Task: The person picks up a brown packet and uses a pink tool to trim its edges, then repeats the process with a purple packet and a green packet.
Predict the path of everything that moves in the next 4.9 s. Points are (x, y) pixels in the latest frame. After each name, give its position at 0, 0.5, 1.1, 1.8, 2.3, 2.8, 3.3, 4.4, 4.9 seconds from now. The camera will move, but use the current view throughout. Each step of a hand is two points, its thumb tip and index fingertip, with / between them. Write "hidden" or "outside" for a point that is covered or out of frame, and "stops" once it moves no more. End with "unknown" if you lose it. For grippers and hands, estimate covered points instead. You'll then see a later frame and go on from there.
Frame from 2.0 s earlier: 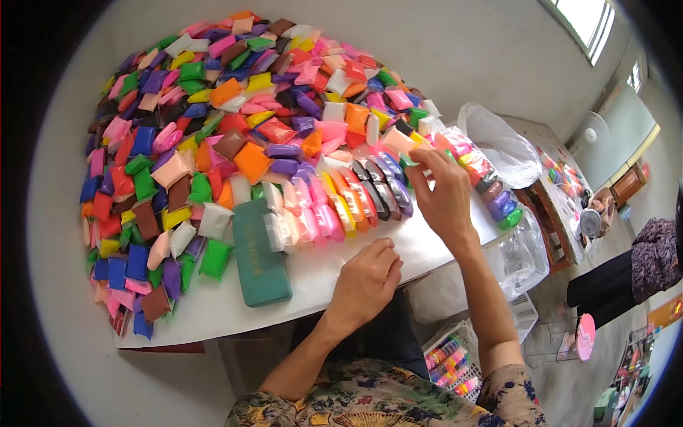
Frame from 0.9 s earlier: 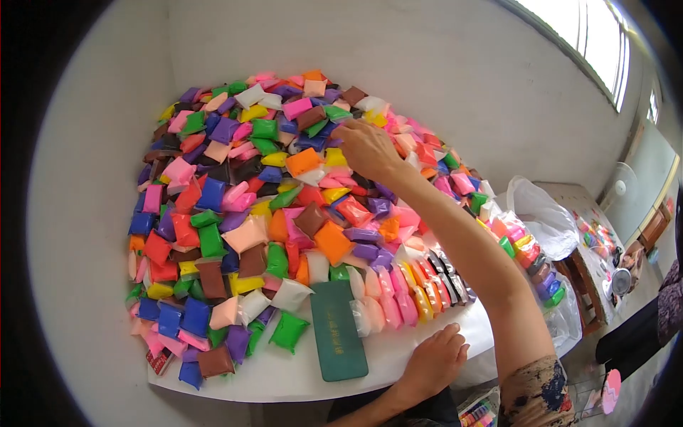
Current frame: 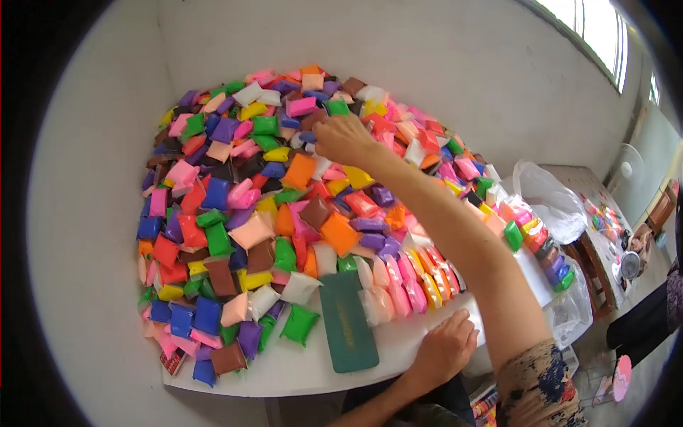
blue clay packet: (308, 137) (496, 282) (491, 314) (485, 311) (474, 311) (476, 313) (489, 314) stops
left hand: (473, 334)/(469, 327) (472, 332)/(469, 325) (470, 329)/(470, 323) (474, 335)/(475, 328) (470, 333)/(471, 329) (467, 323)/(468, 301) (472, 327)/(471, 321) (473, 332)/(475, 329) (480, 337)/(489, 328)
right hand: (318, 143)/(325, 136) (505, 282)/(498, 282) (496, 318)/(512, 299) (494, 320)/(495, 297) (473, 325)/(478, 300) (473, 332)/(480, 305) (493, 335)/(506, 321) (495, 334)/(504, 335) (501, 320)/(496, 309)

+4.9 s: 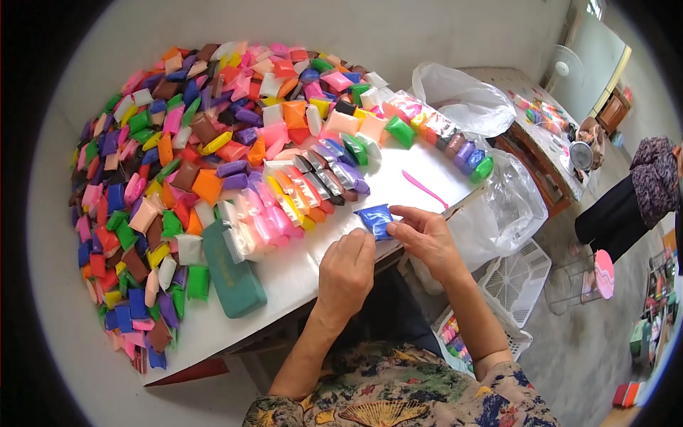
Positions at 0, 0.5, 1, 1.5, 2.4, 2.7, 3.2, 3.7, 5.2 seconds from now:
blue clay packet: (376, 222) (377, 171) (362, 171) stops
green clay packet: (400, 131) (400, 131) (400, 131) (400, 131) (397, 143) (386, 212) (390, 213) (390, 213) (405, 223)
pink plastic knife tool: (425, 189) (425, 189) (425, 189) (425, 189) (425, 189) (425, 189) (425, 189) (410, 187) (431, 220)
left hand: (368, 249)/(371, 236) (371, 240)/(367, 235) (372, 242)/(366, 242) (372, 241)/(365, 243) (368, 238)/(365, 230) (361, 238)/(361, 215) (375, 241)/(376, 233) (388, 239)/(383, 236) (410, 249)/(406, 219)
right hand: (389, 225)/(388, 214) (384, 183)/(393, 173) (378, 190)/(380, 176) (380, 189)/(385, 176) (406, 153)/(407, 140) (401, 224)/(391, 210) (413, 207)/(406, 191) (417, 192)/(422, 192) (426, 222)/(416, 233)

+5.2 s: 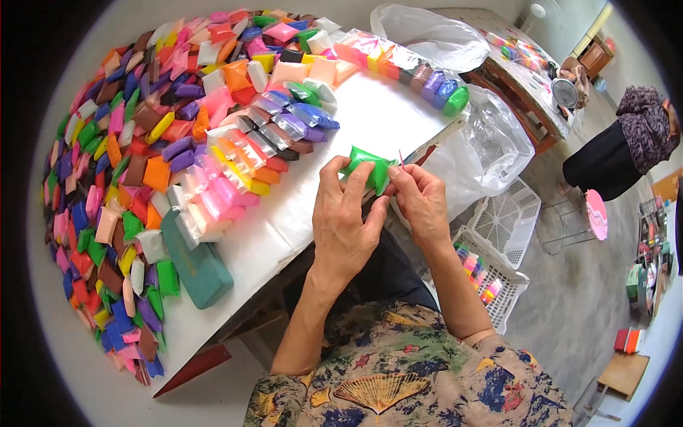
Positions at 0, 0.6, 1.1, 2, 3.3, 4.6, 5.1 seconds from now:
green clay packet: (367, 169) (369, 168) (371, 166) (372, 165) (365, 164) (356, 160) (348, 157)
pink plastic knife tool: (401, 162) (408, 165) (410, 165) (423, 162) (419, 173) (403, 179) (408, 185)
left hand: (379, 199)/(368, 164) (381, 194)/(369, 164) (380, 190)/(371, 165) (382, 170)/(364, 167) (361, 183)/(363, 162) (362, 184)/(368, 167) (369, 196)/(372, 180)
right hand: (394, 165)/(385, 179) (401, 169)/(389, 183) (396, 170)/(386, 181) (398, 167)/(387, 179) (384, 174)/(378, 179) (388, 184)/(380, 171) (386, 193)/(375, 176)

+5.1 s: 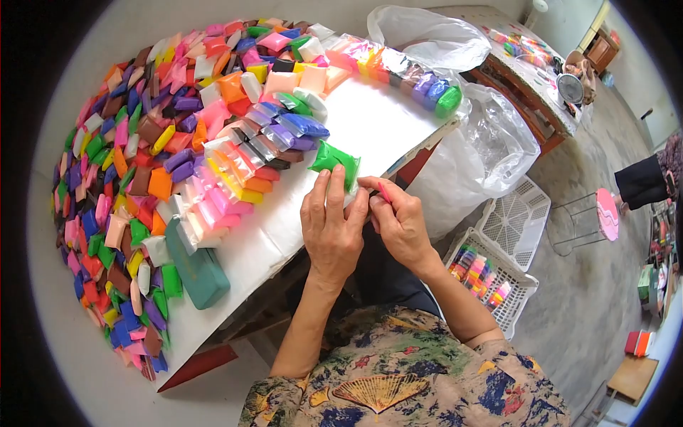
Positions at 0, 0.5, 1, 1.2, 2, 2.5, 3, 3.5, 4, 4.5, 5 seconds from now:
pink plastic knife tool: (384, 193) (373, 197) (381, 174) (379, 179) (363, 180) (358, 181) (359, 180) (358, 183) (356, 182) (366, 179) (364, 180)
left hand: (356, 202)/(358, 187) (349, 207)/(346, 186) stops
right hand: (374, 199)/(363, 183) (370, 202)/(358, 183) (377, 176)/(377, 163) (379, 179)/(381, 177) (372, 186)/(377, 183) (362, 185)/(371, 186) (365, 181)/(374, 186) (362, 184)/(373, 190) (358, 182)/(373, 185) (363, 176)/(378, 181) (359, 178)/(374, 179)

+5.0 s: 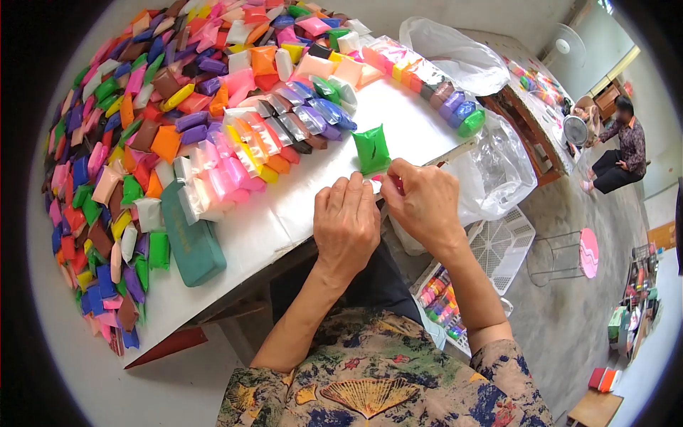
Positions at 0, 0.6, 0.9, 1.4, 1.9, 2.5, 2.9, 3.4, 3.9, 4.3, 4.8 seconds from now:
green clay packet: (371, 149) (371, 149) (371, 149) (363, 149) (352, 183) (363, 177) (365, 178) stops
pink plastic knife tool: (388, 180) (405, 172) (400, 162) (391, 159) (370, 215) (413, 206) (416, 202) (415, 199) (414, 193) (413, 189) (407, 188)
left hand: (371, 200)/(366, 182) (371, 202)/(366, 182) (371, 201)/(366, 183) (369, 202)/(364, 184) (348, 206)/(348, 185) (369, 205)/(361, 180) (371, 198)/(360, 173) (369, 197)/(360, 164) (368, 202)/(357, 170) (361, 199)/(348, 168) (366, 206)/(350, 167)
right hand: (385, 177)/(398, 182) (401, 173)/(414, 177) (396, 168)/(403, 156) (384, 170)/(379, 154) (377, 204)/(376, 188) (390, 199)/(381, 195) (392, 197)/(383, 193) (390, 194)/(383, 191) (383, 189)/(376, 187) (380, 184)/(374, 182) (374, 185)/(371, 184)

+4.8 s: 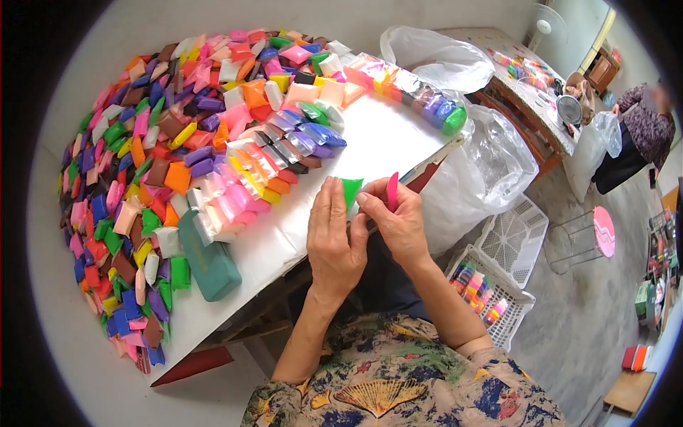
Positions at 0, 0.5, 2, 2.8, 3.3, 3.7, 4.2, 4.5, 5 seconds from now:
green clay packet: (349, 192) (354, 182) (359, 183) (359, 183) (361, 183) (357, 182) (349, 179) stops
pink plastic knife tool: (393, 191) (369, 222) (384, 230) (383, 228) (381, 228) (375, 220) (378, 223) (370, 229) (373, 228)
left hand: (357, 213)/(338, 180) (339, 209)/(353, 178) (355, 195)/(357, 170) (358, 195)/(357, 173) (359, 197)/(357, 173) (360, 198)/(357, 172) (353, 196)/(348, 183) (352, 200)/(350, 188) (355, 206)/(350, 195)
right hand: (361, 193)/(360, 193) (377, 206)/(372, 196) (384, 207)/(379, 185) (387, 209)/(378, 187) (387, 206)/(380, 189) (380, 202)/(375, 191) (372, 203)/(368, 191) (370, 209)/(368, 194) (371, 210)/(364, 193)

